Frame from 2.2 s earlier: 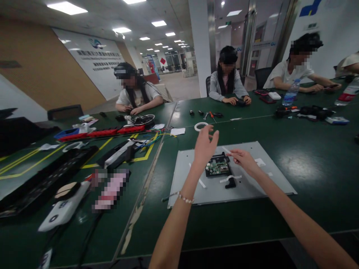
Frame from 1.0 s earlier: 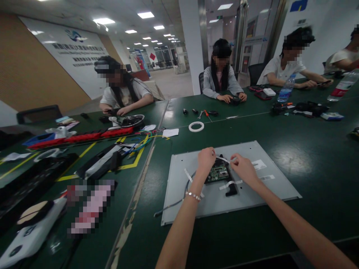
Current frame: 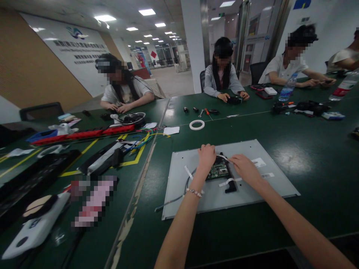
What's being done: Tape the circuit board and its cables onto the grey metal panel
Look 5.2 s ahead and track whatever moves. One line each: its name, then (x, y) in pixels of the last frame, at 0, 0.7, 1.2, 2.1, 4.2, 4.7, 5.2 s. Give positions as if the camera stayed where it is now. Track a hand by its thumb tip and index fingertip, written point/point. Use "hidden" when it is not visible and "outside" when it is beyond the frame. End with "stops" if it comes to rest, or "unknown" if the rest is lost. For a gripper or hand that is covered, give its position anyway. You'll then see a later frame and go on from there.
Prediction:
left hand: (213, 151)/(214, 153) (217, 153)/(217, 154) (218, 154)/(216, 152) (215, 153)/(215, 152) (172, 187)/(165, 175) unknown
right hand: (236, 163)/(228, 162) (230, 169)/(224, 159) (233, 174)/(228, 161) (238, 175)/(232, 163) (267, 154)/(262, 145) unknown

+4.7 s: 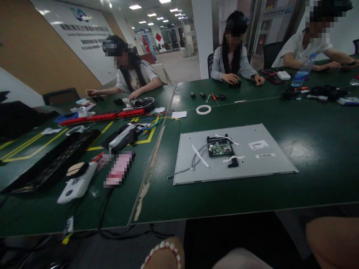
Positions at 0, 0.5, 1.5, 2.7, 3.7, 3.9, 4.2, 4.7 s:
grey metal panel: (231, 154) (231, 154) (231, 154) (227, 154) (256, 155) (266, 156) (268, 154) (285, 147)
thin-framed eyeglasses: hidden (242, 231) (184, 207) (84, 194) (90, 188) stops

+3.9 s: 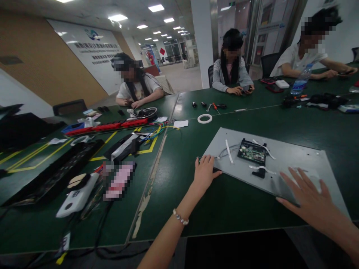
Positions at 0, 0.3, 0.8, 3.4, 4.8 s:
grey metal panel: (270, 168) (273, 166) (290, 158) (324, 149) (324, 149)
circuit board in black bracket with cables: (252, 153) (252, 153) (252, 153) hidden (222, 150)
white tape strip: (262, 168) hidden hidden hidden (283, 182)
small black L-shaped part: (260, 173) (260, 173) (260, 173) (260, 173) (288, 185)
left hand: (219, 172)/(215, 159) (222, 166)/(219, 153) (223, 165)/(222, 152) (241, 159)/(235, 142) (221, 152)/(219, 148)
right hand: (282, 200)/(280, 177) (258, 184)/(254, 168) (264, 165)/(263, 155) unknown

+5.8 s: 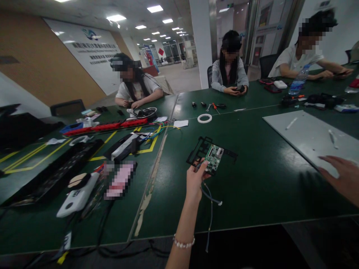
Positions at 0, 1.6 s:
circuit board in black bracket with cables: (210, 156) (205, 171)
left hand: (207, 163)/(204, 159) (212, 185)/(211, 171)
right hand: (321, 172)/(318, 159) (283, 141)/(292, 140)

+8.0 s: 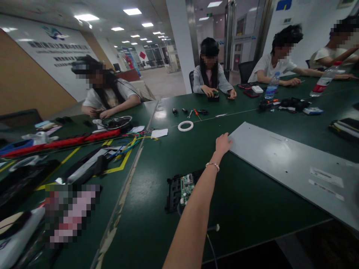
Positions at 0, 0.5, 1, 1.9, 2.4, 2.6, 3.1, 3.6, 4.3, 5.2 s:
grey metal panel: (294, 164) (293, 166) (270, 164) (238, 163) (226, 163) (221, 168) (215, 166) (215, 170) stops
white tape strip: hidden hidden (324, 148) (272, 136) (260, 133) (264, 137) (263, 137) (164, 237) (158, 241) (186, 211)
white tape strip: hidden hidden hidden hidden hidden hidden hidden (179, 229) (174, 239) (182, 231)
left hand: (231, 140)/(229, 134) (227, 138)/(226, 135) (222, 155)/(217, 144) (199, 171)/(191, 162) (189, 174)/(181, 166) (188, 174)/(180, 166) (181, 174)/(172, 167) (180, 174)/(172, 166) (182, 175)/(174, 167) (181, 174)/(176, 166)

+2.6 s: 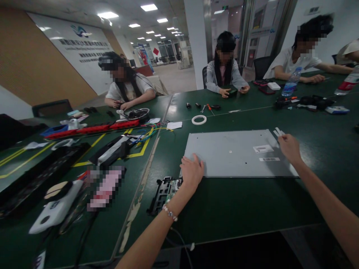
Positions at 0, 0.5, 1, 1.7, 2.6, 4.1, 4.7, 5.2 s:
grey metal panel: (237, 155) (231, 153) (230, 157) stops
white tape strip: (279, 132) (278, 131) (186, 206) (179, 210) (206, 187) (227, 167) (222, 161) (220, 158)
white tape strip: hidden hidden (198, 202) (192, 210) (202, 202) (205, 209) (203, 254) (168, 238)
white tape strip: hidden hidden (181, 236) (161, 263) outside stops
left hand: (201, 162)/(194, 154) (194, 161)/(187, 154) (193, 161)/(187, 154) (195, 162)/(188, 155) (195, 161)/(190, 154) (228, 157)/(235, 164) (221, 152)/(229, 159) (219, 149)/(226, 156)
right hand: (280, 138)/(278, 140) (276, 140)/(277, 141) (190, 236)/(193, 239) (177, 253)/(186, 244) (219, 203)/(219, 208) (208, 258)/(191, 227) (188, 243)/(172, 235) (171, 241)/(176, 201)

